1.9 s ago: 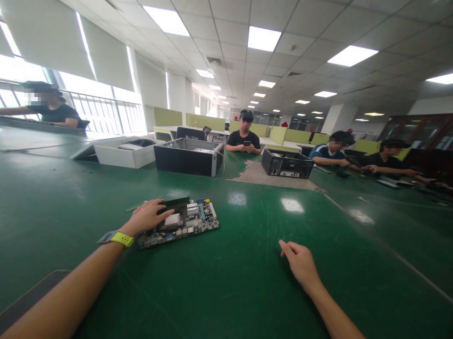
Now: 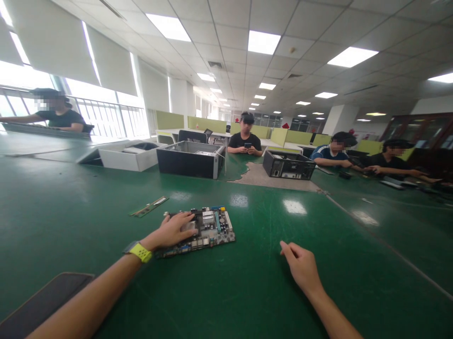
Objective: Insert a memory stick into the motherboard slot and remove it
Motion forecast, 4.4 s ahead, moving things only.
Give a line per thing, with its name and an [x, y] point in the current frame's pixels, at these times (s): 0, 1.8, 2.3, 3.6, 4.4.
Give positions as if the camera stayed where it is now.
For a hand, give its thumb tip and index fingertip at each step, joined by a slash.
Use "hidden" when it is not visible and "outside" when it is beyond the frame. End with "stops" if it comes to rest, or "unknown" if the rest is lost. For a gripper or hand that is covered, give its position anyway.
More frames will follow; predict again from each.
motherboard: [197, 232] [239, 274] [239, 289] outside outside
green memory stick: [139, 211] [120, 200] [215, 236] [228, 312] [231, 308]
left hand: [196, 229]/[195, 216] [129, 205]/[122, 212] [200, 248]/[194, 255] [207, 308]/[200, 312] [210, 309]/[208, 314]
right hand: [284, 243]/[284, 259] [253, 279]/[253, 250] [255, 298]/[250, 259] [262, 316]/[259, 287] [267, 307]/[261, 298]

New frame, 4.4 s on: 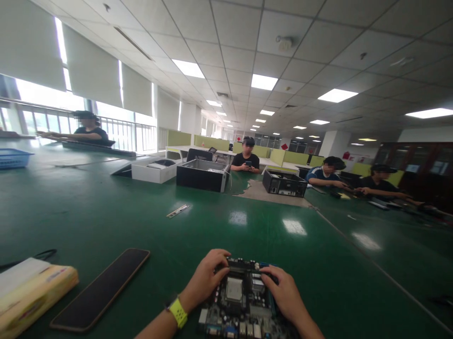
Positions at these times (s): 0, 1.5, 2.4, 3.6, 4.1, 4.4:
left hand: [228, 269]/[227, 272] [217, 260]/[220, 260] [217, 260]/[220, 263] stops
right hand: [264, 275]/[260, 273] [257, 267]/[252, 267] [257, 268]/[250, 265] [258, 268]/[253, 267] stops

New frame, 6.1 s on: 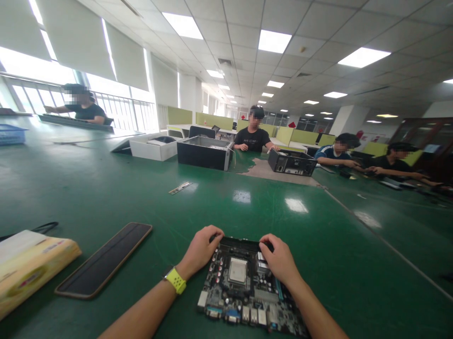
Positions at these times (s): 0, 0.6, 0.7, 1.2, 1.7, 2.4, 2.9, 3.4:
motherboard: [245, 282] [245, 282] [245, 282] [245, 282] [245, 282] [245, 282] [247, 269] [196, 203]
left hand: [221, 236]/[224, 239] [222, 235]/[225, 239] [223, 235]/[225, 238] [221, 237]/[224, 238] [218, 238]/[222, 239] [225, 239]/[229, 238] [257, 295]/[266, 279] [205, 211]/[208, 204]
right hand: [264, 245]/[261, 246] [262, 243]/[261, 244] [262, 243]/[260, 245] [263, 243]/[259, 244] [262, 242]/[259, 248] [263, 242]/[260, 247] [284, 232]/[283, 243] [274, 236]/[273, 247]

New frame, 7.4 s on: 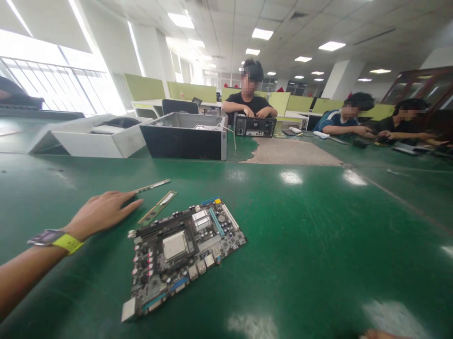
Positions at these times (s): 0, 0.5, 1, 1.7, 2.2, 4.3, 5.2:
motherboard: [184, 252] [184, 252] [184, 252] [245, 286] outside outside outside
green memory stick: [157, 208] [165, 202] [176, 179] [255, 229] [330, 298] [310, 313] [323, 299]
left hand: [139, 202]/[137, 194] [162, 208]/[150, 213] [180, 195]/[177, 199] [255, 258]/[252, 257] outside outside/[217, 316] outside/[300, 294]

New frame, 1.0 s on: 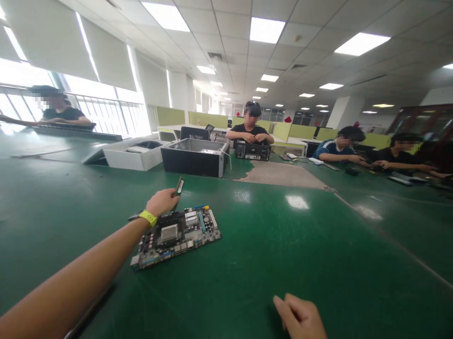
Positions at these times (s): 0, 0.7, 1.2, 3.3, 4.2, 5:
motherboard: [177, 236] [210, 263] [246, 333] [246, 333] [263, 338] outside
green memory stick: [179, 187] [229, 229] [273, 283] [256, 292] [265, 280] [243, 268]
left hand: [180, 198]/[177, 202] [221, 246]/[221, 247] [262, 315]/[262, 317] [176, 329]/[185, 266] outside/[246, 271] [224, 277]/[225, 280]

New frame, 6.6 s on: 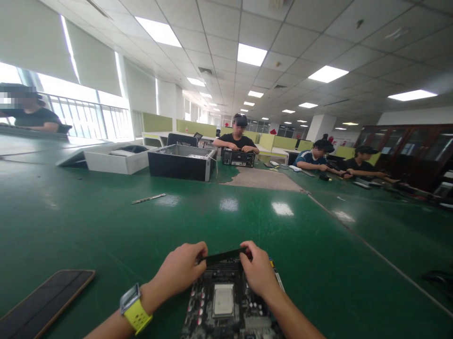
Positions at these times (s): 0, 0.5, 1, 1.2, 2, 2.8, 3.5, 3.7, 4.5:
left hand: [201, 262]/[203, 262] [200, 264]/[202, 263] [200, 264]/[201, 261] [200, 261]/[201, 261] [199, 262]/[203, 262] [200, 265]/[204, 261] [202, 270]/[208, 258] stops
right hand: [244, 254]/[240, 248] [245, 254]/[240, 250] [246, 255]/[240, 251] [247, 254]/[241, 251] [249, 255]/[244, 261] [247, 257]/[243, 260] [247, 259]/[243, 256] [247, 259]/[243, 256] [246, 259]/[241, 252]

